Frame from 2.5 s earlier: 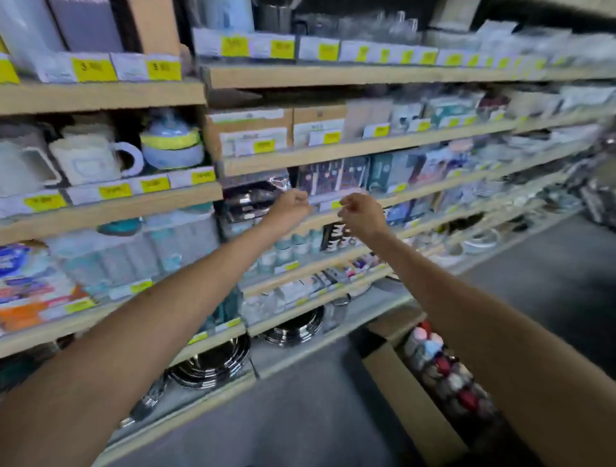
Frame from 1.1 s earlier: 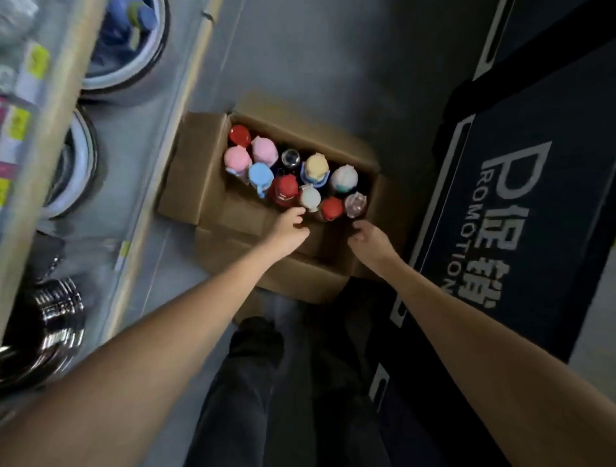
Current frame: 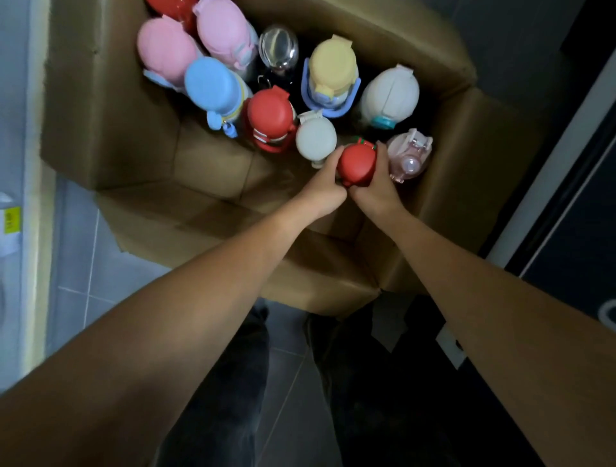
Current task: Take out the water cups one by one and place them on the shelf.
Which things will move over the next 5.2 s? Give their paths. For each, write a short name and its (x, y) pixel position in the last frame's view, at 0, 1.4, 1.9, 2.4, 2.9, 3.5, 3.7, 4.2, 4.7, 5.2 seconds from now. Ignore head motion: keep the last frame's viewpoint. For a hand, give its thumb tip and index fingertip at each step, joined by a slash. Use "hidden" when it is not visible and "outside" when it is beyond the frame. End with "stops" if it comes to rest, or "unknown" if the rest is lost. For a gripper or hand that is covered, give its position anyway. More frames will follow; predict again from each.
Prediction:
left hand: (336, 198)/(342, 152) outside unknown

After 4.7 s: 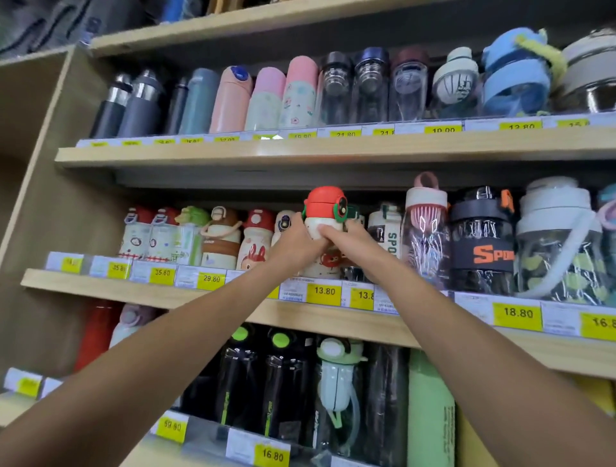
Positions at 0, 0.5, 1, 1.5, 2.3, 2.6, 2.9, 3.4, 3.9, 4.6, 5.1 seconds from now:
left hand: (332, 233)/(310, 224) (327, 234)/(304, 226) (332, 250)/(294, 219) (563, 330)/(545, 298) unknown
right hand: (318, 226)/(321, 222) (320, 229)/(320, 234) (344, 245)/(337, 251) outside/(606, 342) unknown

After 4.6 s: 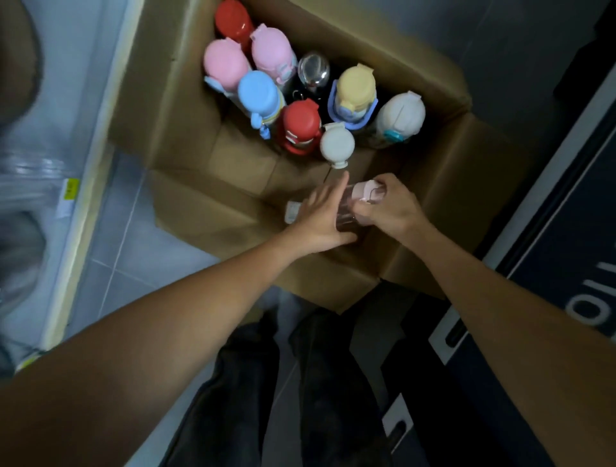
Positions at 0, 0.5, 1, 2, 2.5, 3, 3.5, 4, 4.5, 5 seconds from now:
clear bottle with pale pink lid: (348, 204) (287, 267) hidden hidden hidden hidden hidden hidden hidden hidden
left hand: (356, 237)/(343, 173) (325, 336)/(291, 233) unknown
right hand: (350, 203)/(373, 175) (313, 248)/(371, 196) unknown

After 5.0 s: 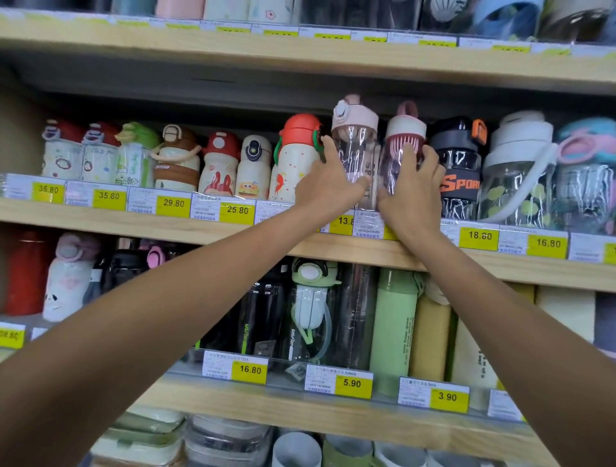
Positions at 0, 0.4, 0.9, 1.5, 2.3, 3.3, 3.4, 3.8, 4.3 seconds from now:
left hand: (366, 173)/(323, 130) (366, 173)/(322, 130) (373, 183)/(342, 125) (371, 182)/(341, 126) (368, 187)/(333, 138) outside outside unknown
right hand: (387, 183)/(410, 145) (388, 186)/(408, 148) (388, 186)/(409, 150) (391, 186)/(409, 151) (391, 188)/(407, 156) outside outside unknown

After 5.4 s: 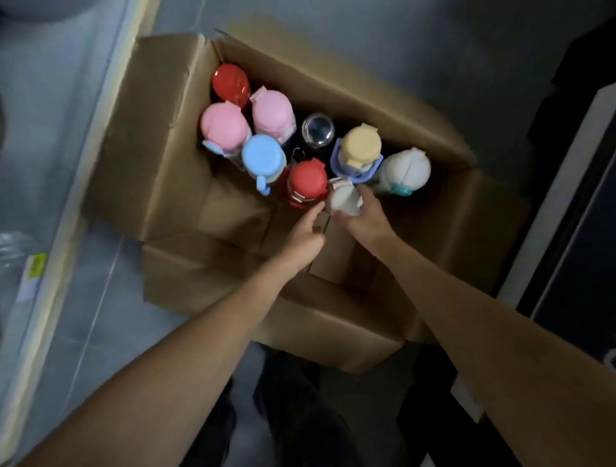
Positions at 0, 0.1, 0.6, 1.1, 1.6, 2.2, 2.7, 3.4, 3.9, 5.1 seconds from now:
white flask with orange button and print: (344, 198) (340, 200) (328, 245) (247, 352) hidden hidden hidden hidden hidden hidden
left hand: (316, 240)/(322, 206) (315, 244)/(323, 209) (298, 261)/(300, 226) (202, 393)/(219, 295) unknown
right hand: (329, 214)/(345, 191) (323, 213)/(341, 191) (321, 258)/(337, 235) (239, 375)/(287, 317) unknown

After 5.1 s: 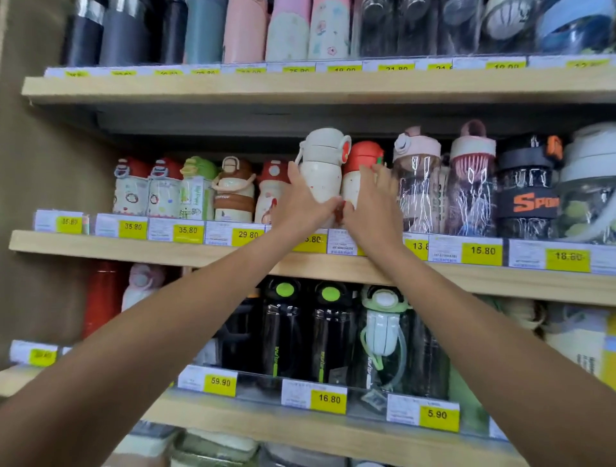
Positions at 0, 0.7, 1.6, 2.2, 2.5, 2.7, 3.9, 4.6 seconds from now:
white flask with orange button and print: (321, 177) (303, 180) (353, 197) hidden hidden hidden hidden hidden
left hand: (340, 197)/(293, 163) (321, 213)/(289, 189) outside unknown
right hand: (349, 201)/(363, 173) (354, 214)/(364, 186) outside unknown

